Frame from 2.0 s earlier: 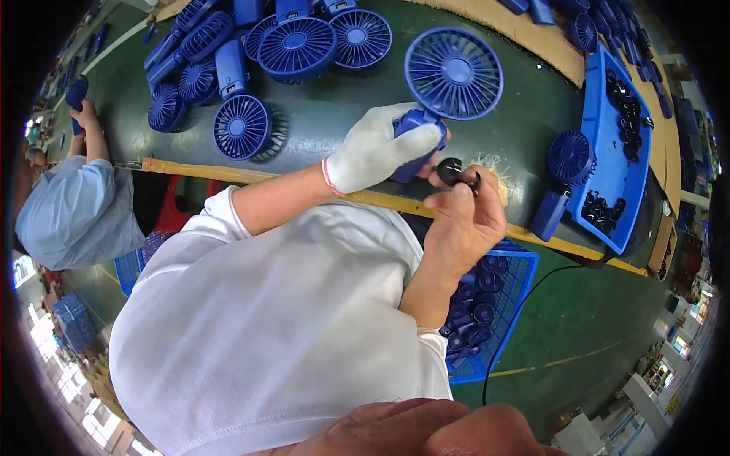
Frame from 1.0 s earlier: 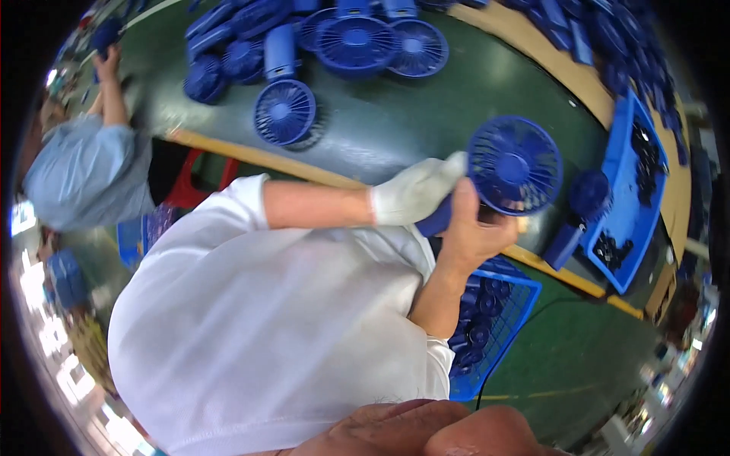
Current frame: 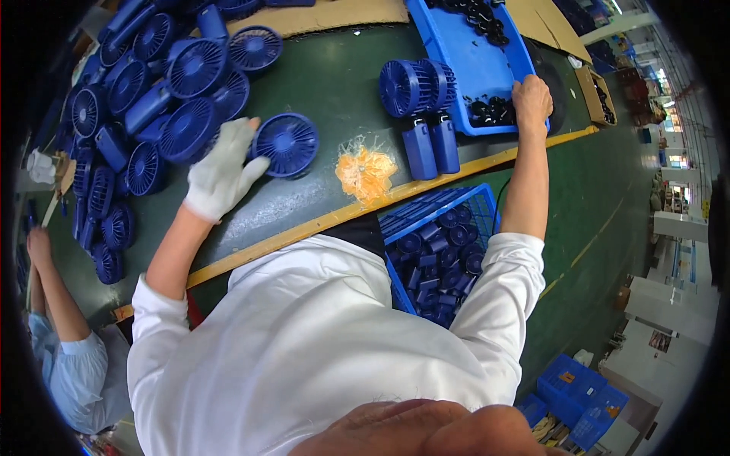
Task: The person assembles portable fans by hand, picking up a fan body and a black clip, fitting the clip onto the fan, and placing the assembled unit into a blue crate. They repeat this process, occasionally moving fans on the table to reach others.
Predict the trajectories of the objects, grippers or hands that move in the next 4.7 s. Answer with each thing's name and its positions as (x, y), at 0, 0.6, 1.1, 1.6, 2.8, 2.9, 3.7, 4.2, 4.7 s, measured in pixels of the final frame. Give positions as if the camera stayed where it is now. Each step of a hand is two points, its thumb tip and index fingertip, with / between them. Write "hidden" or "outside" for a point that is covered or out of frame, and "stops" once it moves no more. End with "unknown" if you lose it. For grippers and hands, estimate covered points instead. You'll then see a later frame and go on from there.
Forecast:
blue handheld fan: (268, 148) (296, 187) (269, 143) (299, 140) (287, 135) (274, 136) (311, 142) (315, 141) (383, 102)
small black clip: hidden (499, 69) (512, 77) (314, 137) (288, 156) (282, 158) (310, 162) hidden hidden
left hand: (258, 166)/(251, 124) (290, 202)/(273, 181) (291, 183)/(293, 166) (294, 140)/(318, 176) (259, 133)/(298, 174) (251, 142)/(276, 160) (291, 145)/(321, 188) (285, 137)/(318, 171) (194, 98)/(168, 82)
right hand: (519, 84)/(523, 87) (507, 70)/(512, 58) (519, 75)/(521, 67) (323, 141)/(328, 137) (297, 158)/(290, 159) (281, 176)/(284, 172) (338, 135)/(298, 151) (294, 156)/(301, 145) (373, 122)/(392, 125)

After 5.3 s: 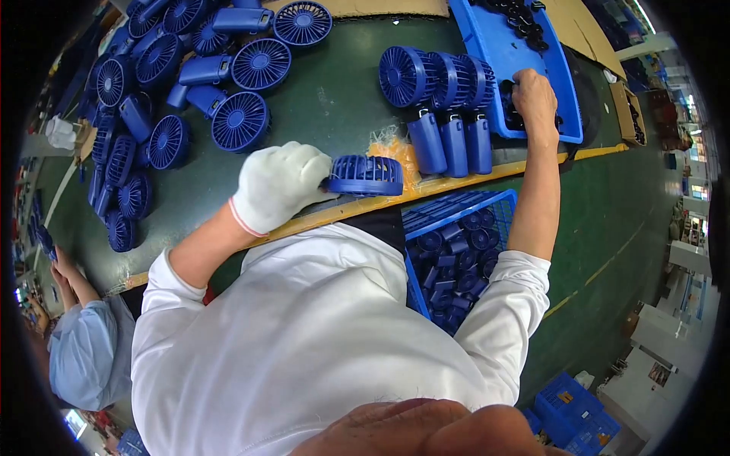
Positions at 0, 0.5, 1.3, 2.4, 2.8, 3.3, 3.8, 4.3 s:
blue handheld fan: (449, 103) (449, 103) (449, 103) (449, 103) (435, 145) (417, 198) hidden hidden
blue handheld fan: (414, 100) (414, 100) (414, 100) (414, 100) (431, 146) (448, 196) hidden hidden
blue handheld fan: (342, 178) (342, 172) (310, 117) (333, 136) (411, 117) (379, 225) hidden hidden
blue handheld fan: (228, 113) (228, 113) (228, 113) (228, 113) (228, 113) (228, 113) (228, 113) (280, 146)
small black clip: hidden (486, 126) (296, 142) hidden hidden hidden hidden hidden
left hand: (324, 195)/(317, 170) (341, 192)/(307, 180) (306, 129)/(312, 161) (314, 150)/(326, 129) (299, 139)/(320, 130) (205, 127)/(198, 106) (227, 121)/(228, 93) (278, 161)/(270, 109)
right hand: (519, 85)/(513, 75) (475, 124)/(478, 111) (308, 163)/(300, 155) (313, 168)/(331, 139) (377, 139)/(400, 128) (382, 252)/(403, 245) (461, 321)/(454, 322) (469, 221)/(462, 222)

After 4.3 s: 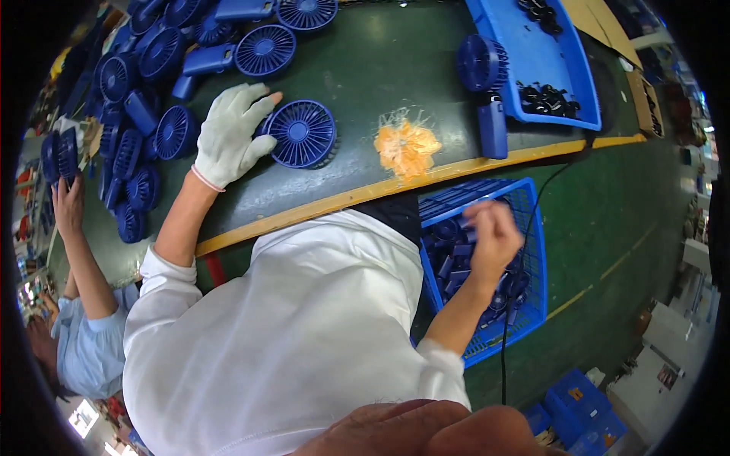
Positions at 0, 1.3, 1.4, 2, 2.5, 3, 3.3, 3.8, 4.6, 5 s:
blue handheld fan: (285, 131) (274, 101) (269, 91) (245, 100) (286, 94) (408, 82) (457, 68) (462, 77) stops
blue handheld fan: (245, 55) (245, 55) (245, 55) (245, 55) (245, 55) (245, 55) (269, 63) (333, 124) (284, 118) (278, 121)
small black clip: hidden (374, 107) (333, 104) (221, 124) (315, 107) (418, 104) (440, 98) (472, 90) stops
small black clip: hidden hidden hidden hidden hidden hidden hidden hidden (372, 142) (307, 165)
left hand: (283, 146)/(274, 95) (282, 126)/(286, 133) (287, 118)/(297, 117) (264, 108)/(283, 138) (288, 119)/(304, 142) (264, 102)/(253, 78) (264, 85)/(255, 48) (339, 146)/(313, 115) (293, 146)/(288, 145) (284, 151)/(292, 142)
right hand: (483, 209)/(476, 210) (400, 98)/(389, 88) (361, 92)/(349, 84) (269, 136)/(265, 127) (301, 110)/(294, 127) (392, 112)/(420, 110) (456, 88)/(477, 93) (555, 82)/(557, 81) (352, 162)/(368, 150) (304, 178)/(309, 165)

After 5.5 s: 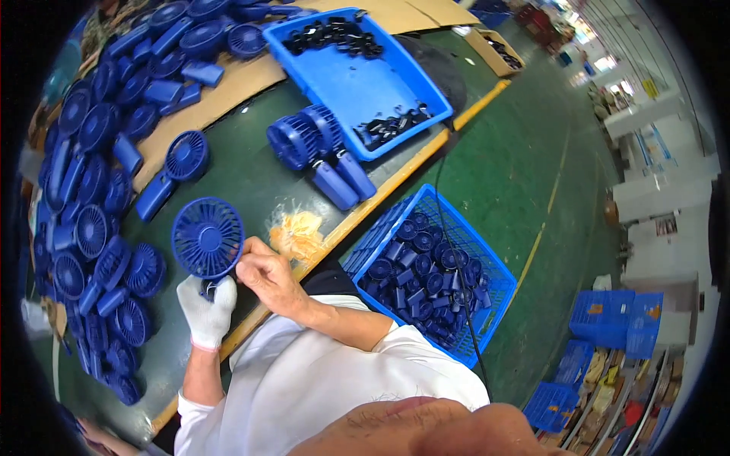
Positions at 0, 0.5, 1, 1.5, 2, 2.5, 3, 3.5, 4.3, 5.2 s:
blue handheld fan: (209, 255) (264, 235) (293, 171) (299, 175) stops
blue handheld fan: (175, 170) (175, 170) (181, 161) (218, 238) (247, 275) (210, 228) (204, 241) (212, 236) (233, 241) (295, 193)
small black clip: (210, 290) (242, 251) (276, 214) (308, 183) (308, 183) (308, 183) (308, 183) (308, 183) (308, 183) hidden
small black clip: hidden hidden hidden hidden (369, 131) (241, 223) (202, 268) (218, 259) (237, 257) hidden
left hand: (233, 277)/(231, 274) (237, 249)/(258, 257) (183, 178)/(165, 162) (220, 262)/(198, 240) (245, 286)/(224, 271) (225, 255)/(237, 247) (209, 266)/(221, 278) (236, 260)/(231, 268) (210, 251)/(253, 266) (245, 263)/(248, 246)
right hand: (242, 262)/(244, 279) (255, 253)/(260, 225) (305, 180)/(320, 173) (387, 113)/(381, 107) (367, 129)/(360, 127) (247, 231)/(245, 227) (221, 285)/(215, 275) (233, 260)/(236, 260) (238, 235)/(229, 260) (300, 212)/(317, 189)

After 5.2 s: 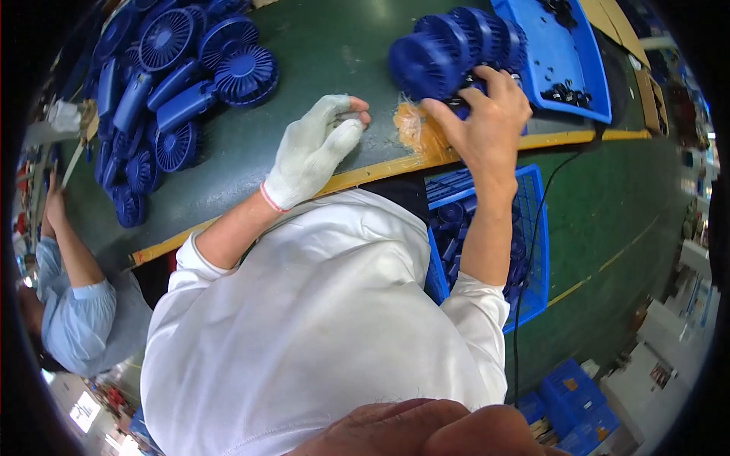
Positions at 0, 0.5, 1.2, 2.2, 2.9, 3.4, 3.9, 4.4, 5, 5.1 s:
blue handheld fan: (454, 57) (444, 121) hidden hidden hidden hidden hidden hidden hidden hidden
blue handheld fan: (485, 55) (472, 107) hidden hidden hidden hidden hidden hidden hidden hidden
blue handheld fan: (436, 82) (401, 145) hidden hidden hidden hidden hidden hidden hidden hidden
blue handheld fan: (224, 88) (224, 88) (228, 81) (361, 162) (354, 150) (307, 57) (331, 70) (338, 77) (420, 70) (446, 65)
small black clip: hidden hidden hidden hidden (550, 56) (364, 108) (328, 101) (343, 95) (432, 96) (449, 86)
left hand: (348, 124)/(356, 110) (214, 89)/(191, 73) (215, 96)/(206, 78) (364, 200)/(349, 137) (346, 165)/(327, 144) (313, 84)/(329, 88) (337, 110)/(327, 106) (305, 76)/(342, 120) (225, 77)/(207, 64) (209, 78)/(188, 64)
right hand: (432, 104)/(460, 93) (413, 170)/(431, 162) (484, 283)/(474, 284) (561, 87)/(565, 79) (539, 52)/(544, 47) (357, 119)/(361, 96) (356, 85)/(345, 114) (355, 71)/(329, 97) (408, 95)/(429, 92) (445, 85)/(462, 90)

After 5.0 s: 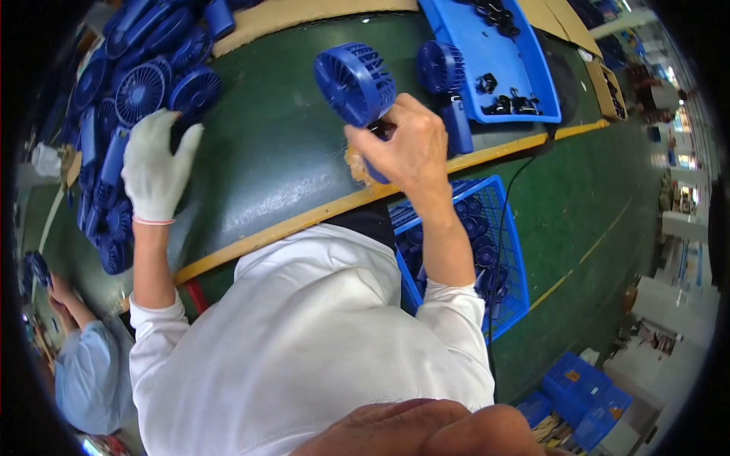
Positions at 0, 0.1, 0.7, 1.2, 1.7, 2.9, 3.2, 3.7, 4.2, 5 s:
blue handheld fan: (365, 105) (390, 96) (419, 93) stops
blue handheld fan: hidden hidden (272, 109) (297, 138) (267, 112) (303, 154) (376, 108) (385, 100) stops
blue handheld fan: hidden hidden hidden (185, 122) (185, 122) (185, 122) (185, 122) (209, 123) (276, 152) (272, 152)
small black clip: (380, 127) (396, 115) (426, 110) (426, 110) (426, 110) hidden hidden hidden hidden hidden
small black clip: hidden hidden hidden (454, 98) (297, 160) hidden hidden hidden (395, 110) (395, 110)
left hand: (189, 127)/(173, 114) (175, 127)/(156, 113) (267, 138)/(251, 114) (296, 163)/(268, 144) (271, 146)/(284, 137) (264, 162)/(291, 173) (202, 125)/(186, 106) (208, 129)/(194, 99) (274, 175)/(254, 146) (273, 172)/(247, 173)
right hand: (356, 130)/(376, 124) (391, 115)/(408, 117) (482, 81)/(489, 75) (437, 106)/(439, 90) (303, 168)/(305, 149) (276, 180)/(295, 138) (369, 134)/(391, 127) (493, 88)/(507, 93) (485, 73)/(480, 64) (468, 63)/(463, 49)

